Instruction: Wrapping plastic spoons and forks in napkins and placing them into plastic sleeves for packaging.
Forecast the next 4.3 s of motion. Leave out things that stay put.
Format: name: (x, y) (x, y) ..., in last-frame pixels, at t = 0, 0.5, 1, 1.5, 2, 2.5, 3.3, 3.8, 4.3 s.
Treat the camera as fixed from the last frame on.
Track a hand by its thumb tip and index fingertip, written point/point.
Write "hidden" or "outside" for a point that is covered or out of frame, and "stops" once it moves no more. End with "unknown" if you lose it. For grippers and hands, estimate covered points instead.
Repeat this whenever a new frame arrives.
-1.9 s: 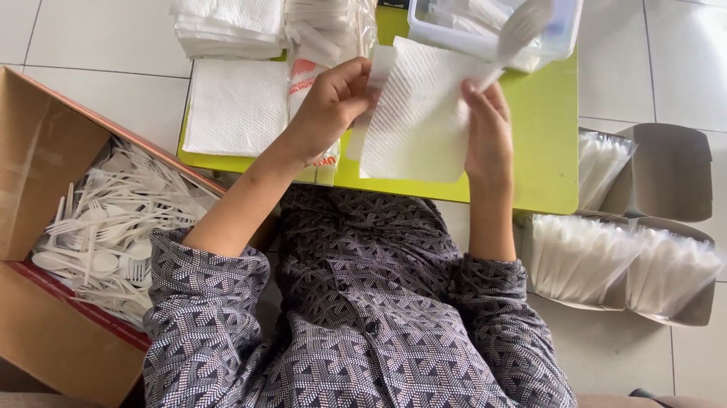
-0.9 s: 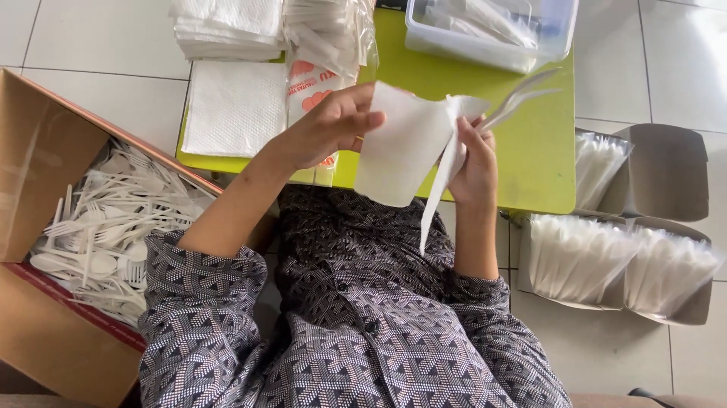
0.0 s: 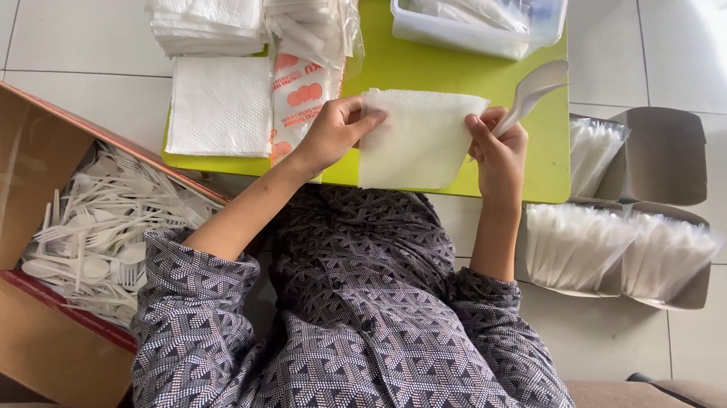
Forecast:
white paper napkin: (417, 138) (417, 137) (423, 131) (419, 133) (408, 129) (409, 125) (407, 126) (405, 126) (414, 127)
white plastic spoon and fork: (520, 104) (519, 101) (507, 98) (487, 109) (469, 106) (465, 108) (460, 111) (450, 114) (406, 167)
left hand: (382, 117)/(382, 110) (380, 111)/(385, 102) (398, 160)/(396, 156) (391, 156)/(395, 151) (413, 201)/(423, 187) (404, 191)/(418, 181) (399, 194)/(416, 183) (391, 194)/(401, 183) (392, 165)/(393, 164)
right hand: (471, 119)/(472, 121) (468, 118)/(471, 119) (465, 114)/(470, 117) (475, 137)/(478, 127) (463, 132)/(470, 123) (464, 130)/(466, 125) (463, 131)/(463, 124) (463, 136)/(466, 112) (417, 171)/(415, 164)

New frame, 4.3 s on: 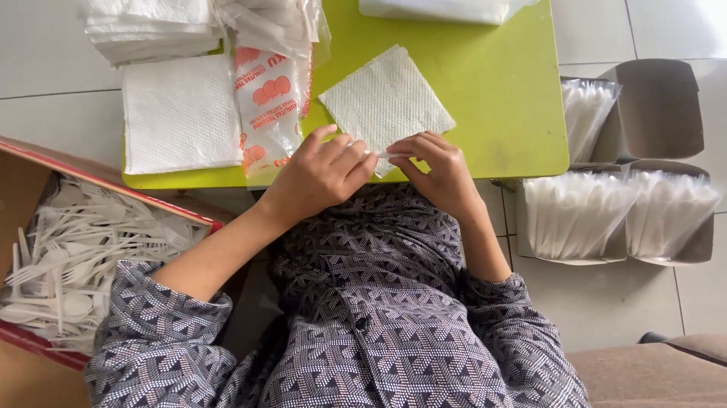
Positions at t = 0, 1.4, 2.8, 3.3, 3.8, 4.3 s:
white paper napkin: (386, 108) (386, 108) (376, 108) (371, 103) (375, 101) (386, 111)
left hand: (365, 155)/(366, 153) (346, 150)/(352, 142) (337, 152)/(352, 147) (336, 151)/(356, 143) (336, 149)/(355, 142) (339, 156)/(348, 142)
right hand: (393, 158)/(391, 152) (421, 150)/(417, 149) (390, 149)/(388, 144) (390, 137)/(394, 126) (373, 148)/(381, 140) (390, 161)/(379, 141)

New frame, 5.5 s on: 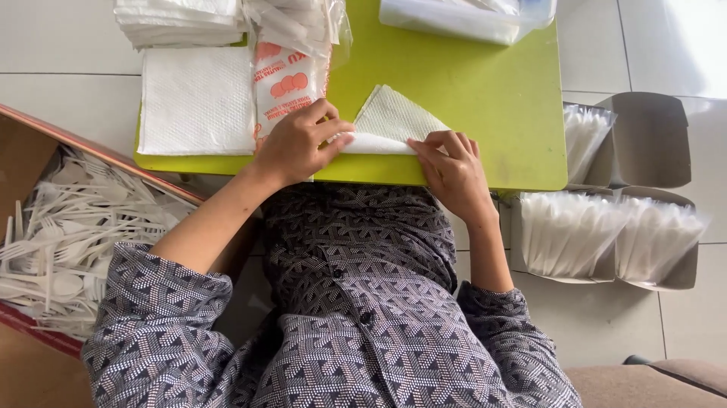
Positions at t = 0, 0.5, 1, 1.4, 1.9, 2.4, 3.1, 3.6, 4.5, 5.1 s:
white paper napkin: (392, 127) (392, 136) (394, 131) (392, 139) (387, 142) (386, 142) (377, 138) (362, 143) (380, 66) (363, 65)
white plastic spoon and fork: hidden hidden hidden (375, 140) (373, 144) (373, 144) (366, 137) (351, 139) (381, 51) (363, 55)
left hand: (349, 137)/(348, 131) (344, 137)/(335, 135) (339, 138)/(348, 130) (342, 134)/(346, 131) (340, 142)/(337, 136) (345, 165)/(346, 141) (337, 143)/(345, 118) (297, 142)/(313, 101) (264, 156)/(243, 108) (321, 299)/(335, 295)
right hand: (419, 157)/(410, 146) (426, 155)/(422, 148) (437, 152)/(427, 144) (441, 150)/(430, 145) (443, 151)/(429, 138) (448, 154)/(432, 142) (430, 150)/(428, 146) (421, 176)/(413, 154) (355, 151)/(354, 150) (358, 143)/(352, 114)

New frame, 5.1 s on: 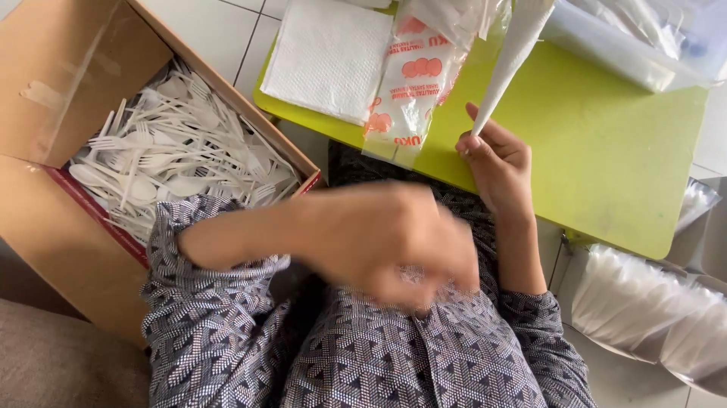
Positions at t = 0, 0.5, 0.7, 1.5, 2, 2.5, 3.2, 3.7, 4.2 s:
white paper napkin: (508, 62) (516, 67) (519, 66) (534, 95) (528, 93) (528, 96) (523, 98) (529, 106) (534, 112)
white plastic spoon and fork: (512, 52) (522, 57) (525, 56) (547, 84) (541, 84) (544, 86) (538, 89) (543, 100) (545, 107)
clear plastic sleeve: hidden hidden hidden (441, 167) (421, 173) (419, 174) (430, 180) stops
left hand: (440, 289)/(458, 290) (389, 145)/(384, 152) (387, 148)/(384, 151) (438, 161)/(460, 135) (439, 153)/(448, 127) (441, 148)/(445, 117) (436, 157)/(443, 141) (440, 162)/(442, 149) (440, 169)/(443, 156)
right hand: (471, 140)/(472, 109) (478, 138)/(483, 100) (476, 139)/(481, 101) (473, 151)/(484, 115) (463, 154)/(470, 123) (451, 151)/(451, 131) (495, 132)/(503, 58) (619, 87)/(630, 55) (595, 107)/(615, 62)

